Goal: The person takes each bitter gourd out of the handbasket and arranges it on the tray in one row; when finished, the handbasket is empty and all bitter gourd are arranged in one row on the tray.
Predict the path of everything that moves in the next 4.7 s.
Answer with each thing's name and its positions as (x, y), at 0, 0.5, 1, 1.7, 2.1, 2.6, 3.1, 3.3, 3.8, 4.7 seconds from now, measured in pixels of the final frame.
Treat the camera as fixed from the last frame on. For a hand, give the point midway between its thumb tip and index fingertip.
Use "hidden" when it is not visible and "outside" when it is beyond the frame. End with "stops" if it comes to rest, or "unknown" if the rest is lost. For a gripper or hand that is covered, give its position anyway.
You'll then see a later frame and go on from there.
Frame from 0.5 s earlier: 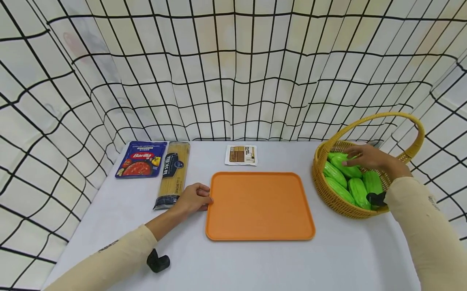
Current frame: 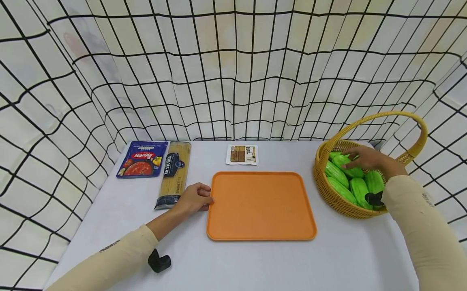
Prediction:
green bitter gourd: (349, 166) (348, 166) (350, 160) (353, 158) (351, 167) (341, 173) (321, 182) (313, 184) (298, 190) (278, 192)
right hand: (331, 161) (331, 160) (335, 151) (337, 147) (334, 156) (325, 162) (306, 168) (297, 169) (285, 175) (265, 178)

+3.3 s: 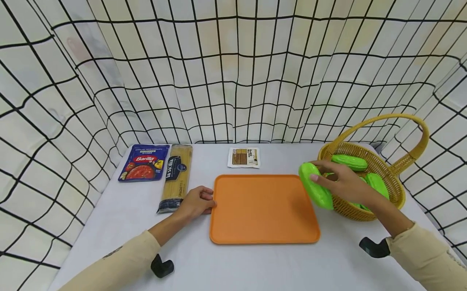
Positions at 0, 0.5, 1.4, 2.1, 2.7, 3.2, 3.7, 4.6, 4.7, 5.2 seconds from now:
green bitter gourd: (316, 186) (302, 192) (282, 195) (265, 193) (252, 190) (241, 191) (231, 191) stops
right hand: (300, 171) (287, 178) (268, 180) (253, 180) (243, 176) (232, 177) (224, 179) stops

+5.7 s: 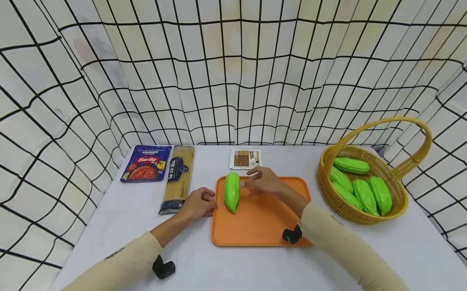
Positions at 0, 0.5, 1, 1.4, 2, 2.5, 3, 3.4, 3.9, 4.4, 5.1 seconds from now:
green bitter gourd: (341, 179) (341, 179) (341, 179) (341, 179) (341, 179) (341, 179) (341, 179) (343, 181) (342, 181) (344, 175) (347, 170)
right hand: (236, 177) (252, 179) (275, 188) (301, 190) (333, 170) (329, 162) (323, 164) (321, 167) (320, 168) (323, 163) (329, 156)

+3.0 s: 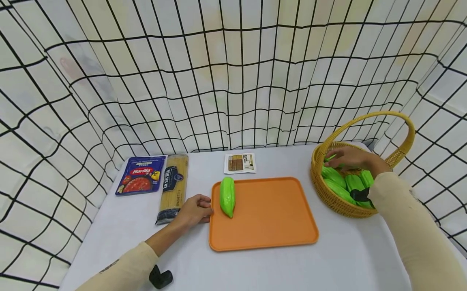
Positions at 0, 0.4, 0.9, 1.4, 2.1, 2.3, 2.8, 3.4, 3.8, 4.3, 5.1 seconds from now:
green bitter gourd: (334, 177) (335, 177) (334, 178) (335, 171) (338, 166) (338, 166) (339, 167) (340, 171) (344, 174) (347, 184) (316, 194)
right hand: (315, 162) (313, 166) (312, 167) (314, 161) (320, 154) (321, 153) (323, 155) (324, 157) (329, 161) (332, 170) (298, 183)

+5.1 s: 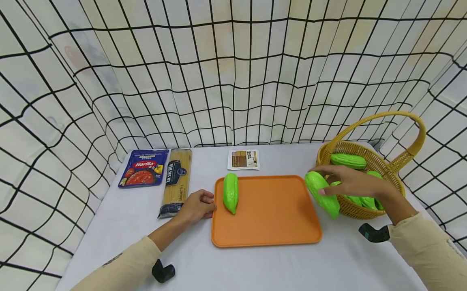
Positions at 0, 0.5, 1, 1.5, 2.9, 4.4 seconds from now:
green bitter gourd: (322, 194) (307, 196) (296, 198) (290, 196) (276, 195) (250, 194)
right hand: (303, 182) (289, 183) (279, 185) (273, 182) (257, 180) (235, 179)

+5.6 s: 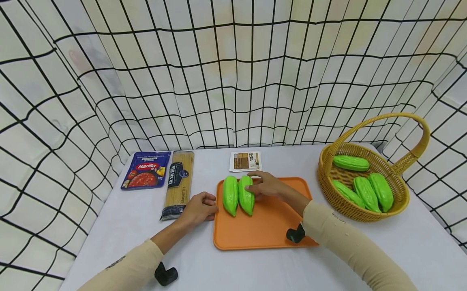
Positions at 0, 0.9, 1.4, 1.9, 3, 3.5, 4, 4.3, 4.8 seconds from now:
right hand: (237, 180) (235, 181) (237, 181) (251, 179) (301, 176) (326, 165) (333, 160) (333, 158) (334, 154)

